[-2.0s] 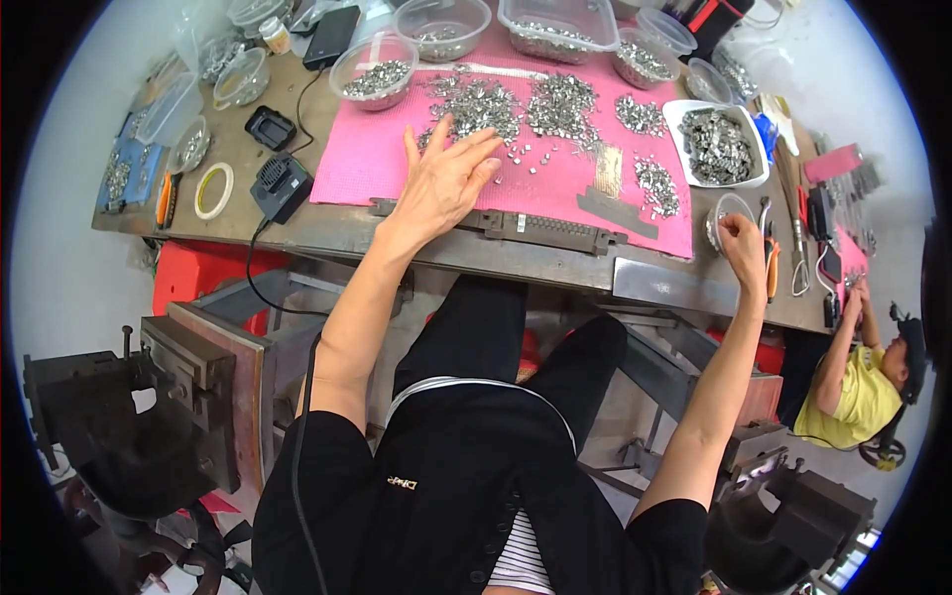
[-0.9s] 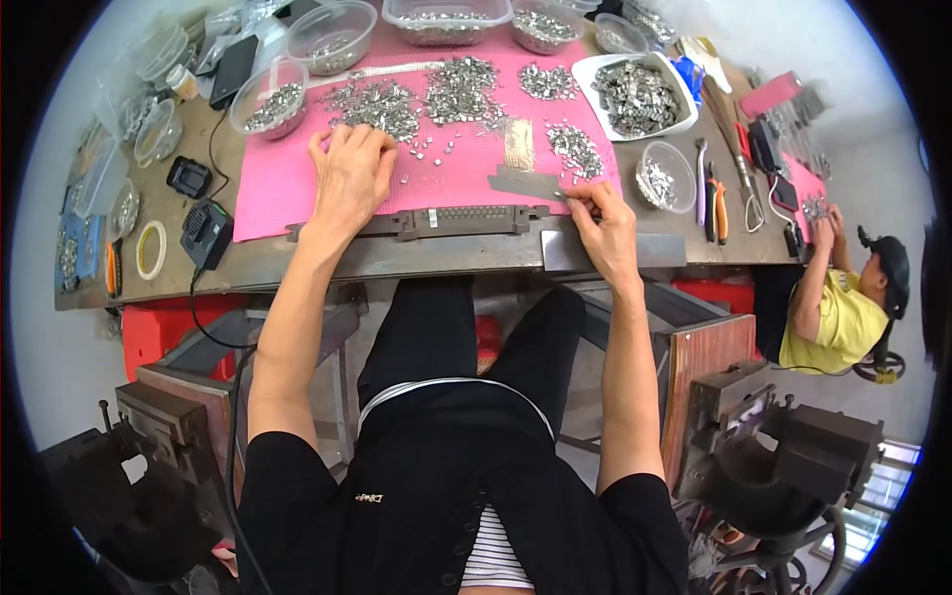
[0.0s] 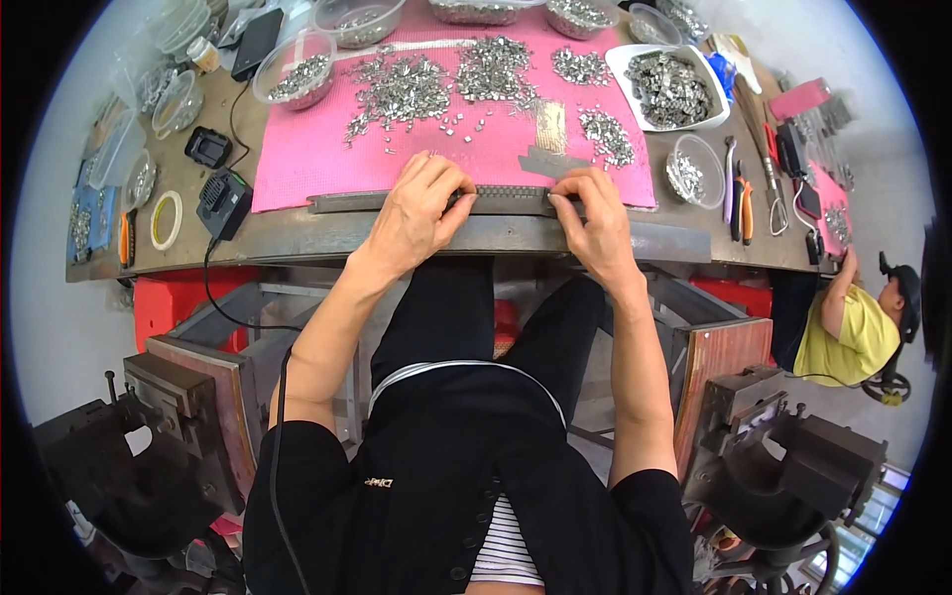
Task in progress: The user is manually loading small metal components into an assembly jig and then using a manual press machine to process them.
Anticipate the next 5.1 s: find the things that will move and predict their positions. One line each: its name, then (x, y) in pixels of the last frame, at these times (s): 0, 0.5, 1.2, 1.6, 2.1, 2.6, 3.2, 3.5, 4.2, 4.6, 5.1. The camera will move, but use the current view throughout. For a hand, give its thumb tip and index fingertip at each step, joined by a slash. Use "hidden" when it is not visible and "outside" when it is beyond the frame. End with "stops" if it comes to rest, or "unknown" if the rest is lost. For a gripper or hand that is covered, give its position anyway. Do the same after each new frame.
small silver metal piece: hidden hidden hidden (431, 136) (495, 179) (481, 186) hidden hidden hidden hidden hidden
small silver metal piece: hidden hidden hidden hidden hidden hidden (447, 129) (500, 185) hidden hidden hidden
left hand: (465, 198)/(463, 190) (422, 154)/(409, 121) (400, 128)/(400, 120) (404, 123)/(399, 119) (405, 152)/(399, 148) (402, 159)/(398, 153) (412, 153)/(410, 147) (476, 189)/(473, 182) (420, 143)/(414, 114) (397, 156)/(399, 141) (411, 140)/(401, 133)
right hand: (557, 198)/(564, 192) (543, 203)/(542, 191) (489, 153)/(486, 146) (432, 141)/(437, 132) (497, 180)/(502, 174) (487, 186)/(486, 180) (452, 134)/(456, 131) (507, 185)/(512, 178) (496, 174)/(494, 165) (444, 129)/(439, 122) (433, 118)/(435, 113)

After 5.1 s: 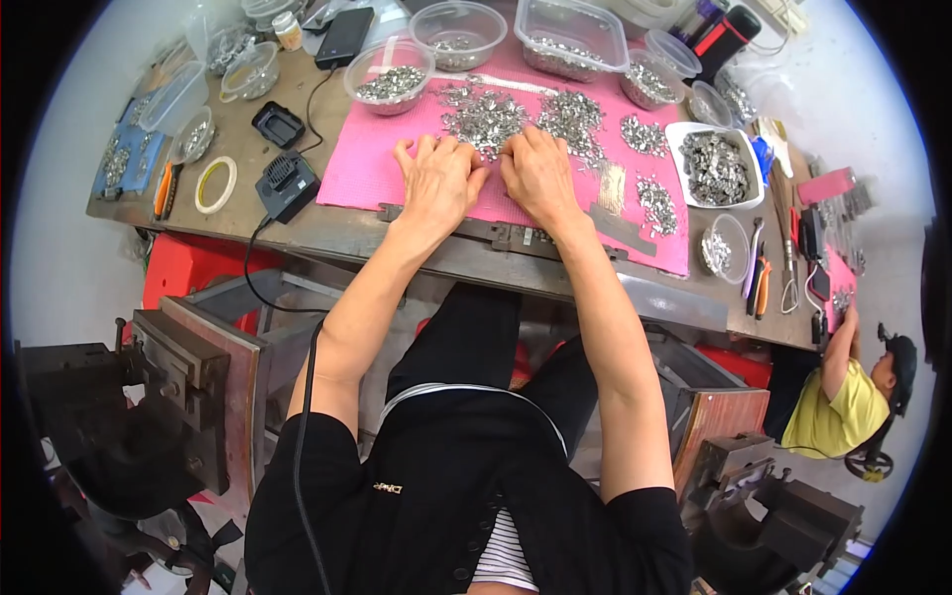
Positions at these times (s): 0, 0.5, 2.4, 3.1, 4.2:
small silver metal piece: (501, 155) (561, 240) hidden hidden hidden
left hand: (481, 171)/(474, 162) (482, 172)/(480, 167) (508, 180)/(505, 174) (523, 229)/(521, 213) (530, 199)/(517, 153)
right hand: (505, 155)/(508, 152) (567, 246)/(571, 238) (600, 243)/(604, 238) (593, 251)/(605, 235) (564, 200)/(568, 170)

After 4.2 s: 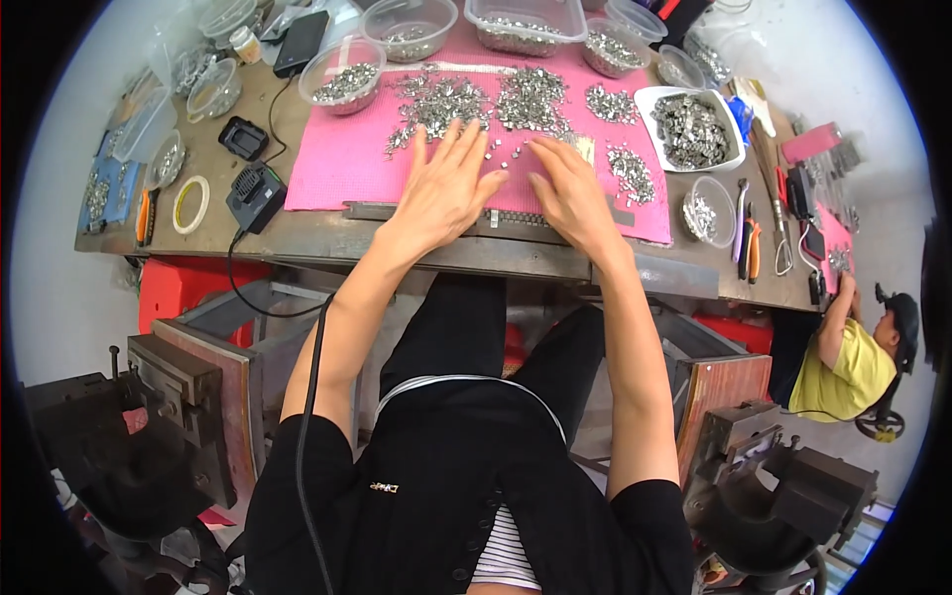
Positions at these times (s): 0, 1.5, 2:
left hand: (497, 181)/(480, 137) (490, 150)/(490, 144) (505, 145)/(504, 139)
right hand: (534, 179)/(534, 148) (522, 170)/(522, 163) (518, 175)/(521, 168)

